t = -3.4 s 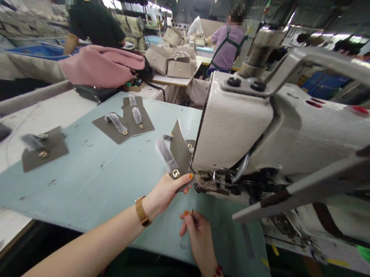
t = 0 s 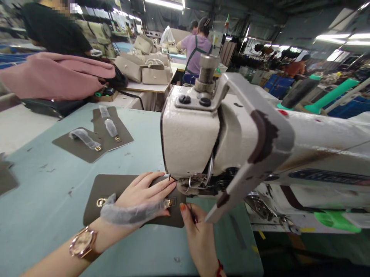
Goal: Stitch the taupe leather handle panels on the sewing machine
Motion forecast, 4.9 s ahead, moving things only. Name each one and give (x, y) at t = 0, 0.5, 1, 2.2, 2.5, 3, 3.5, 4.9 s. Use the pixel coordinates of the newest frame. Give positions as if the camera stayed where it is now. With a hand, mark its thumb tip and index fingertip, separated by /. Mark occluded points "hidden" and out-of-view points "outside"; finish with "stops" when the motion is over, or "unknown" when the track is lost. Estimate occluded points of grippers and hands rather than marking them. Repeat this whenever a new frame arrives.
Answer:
taupe leather panel with wrapped handle: (135, 201) (133, 198) hidden (133, 196) (131, 192) (133, 184) (132, 183) (143, 187)
small dark thread snips: (191, 213) (195, 208) (196, 217) (194, 220) (194, 214) (195, 202) (195, 199) (187, 233)
right hand: (184, 205)/(182, 224) (186, 202)/(186, 218) (183, 211)/(176, 227) (183, 209)/(178, 235) (183, 205)/(182, 232) (185, 196)/(183, 220) (185, 188)/(178, 205) (180, 225)/(177, 243)

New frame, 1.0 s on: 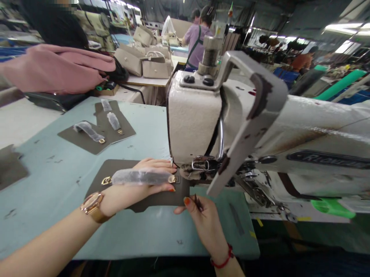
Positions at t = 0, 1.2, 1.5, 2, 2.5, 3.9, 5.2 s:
taupe leather panel with wrapped handle: hidden (138, 183) (136, 179) (138, 173) (137, 171) (147, 176) (158, 193)
small dark thread snips: (198, 203) (195, 205) (195, 200) (196, 190) (197, 187) (188, 219) (201, 204)
right hand: (186, 197)/(179, 211) (185, 196)/(180, 218) (186, 193)/(184, 216) (187, 184)/(186, 206) (187, 177)/(180, 192) (182, 212)/(180, 228) (191, 194)/(184, 196)

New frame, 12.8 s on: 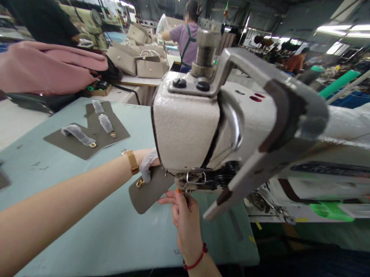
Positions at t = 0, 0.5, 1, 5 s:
taupe leather panel with wrapped handle: (159, 182) (162, 189) (165, 198) (175, 194)
small dark thread snips: (187, 198) (185, 209) (197, 202) (211, 194)
right hand: (178, 190)/(167, 197) (178, 200)/(165, 207) (185, 194)/(180, 206) (197, 194)/(199, 201)

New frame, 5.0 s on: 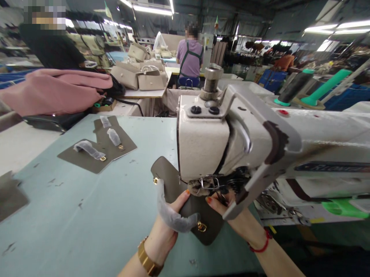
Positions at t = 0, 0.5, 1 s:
taupe leather panel with wrapped handle: (187, 202) (182, 198) (175, 190)
small dark thread snips: (221, 199) (210, 208) (207, 209)
right hand: (208, 200)/(210, 207) (197, 203)/(204, 220) (194, 201)/(190, 219)

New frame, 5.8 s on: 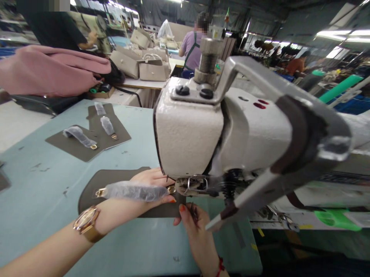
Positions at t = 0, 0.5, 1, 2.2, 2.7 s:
taupe leather panel with wrapped handle: (132, 193) (132, 186) (143, 183) stops
small dark thread snips: (194, 215) (194, 204) (194, 202) (188, 223) (185, 231)
right hand: (183, 205)/(177, 223) (183, 193)/(176, 211) (183, 190)/(172, 205) (188, 222)/(183, 222) (191, 230)/(185, 227)

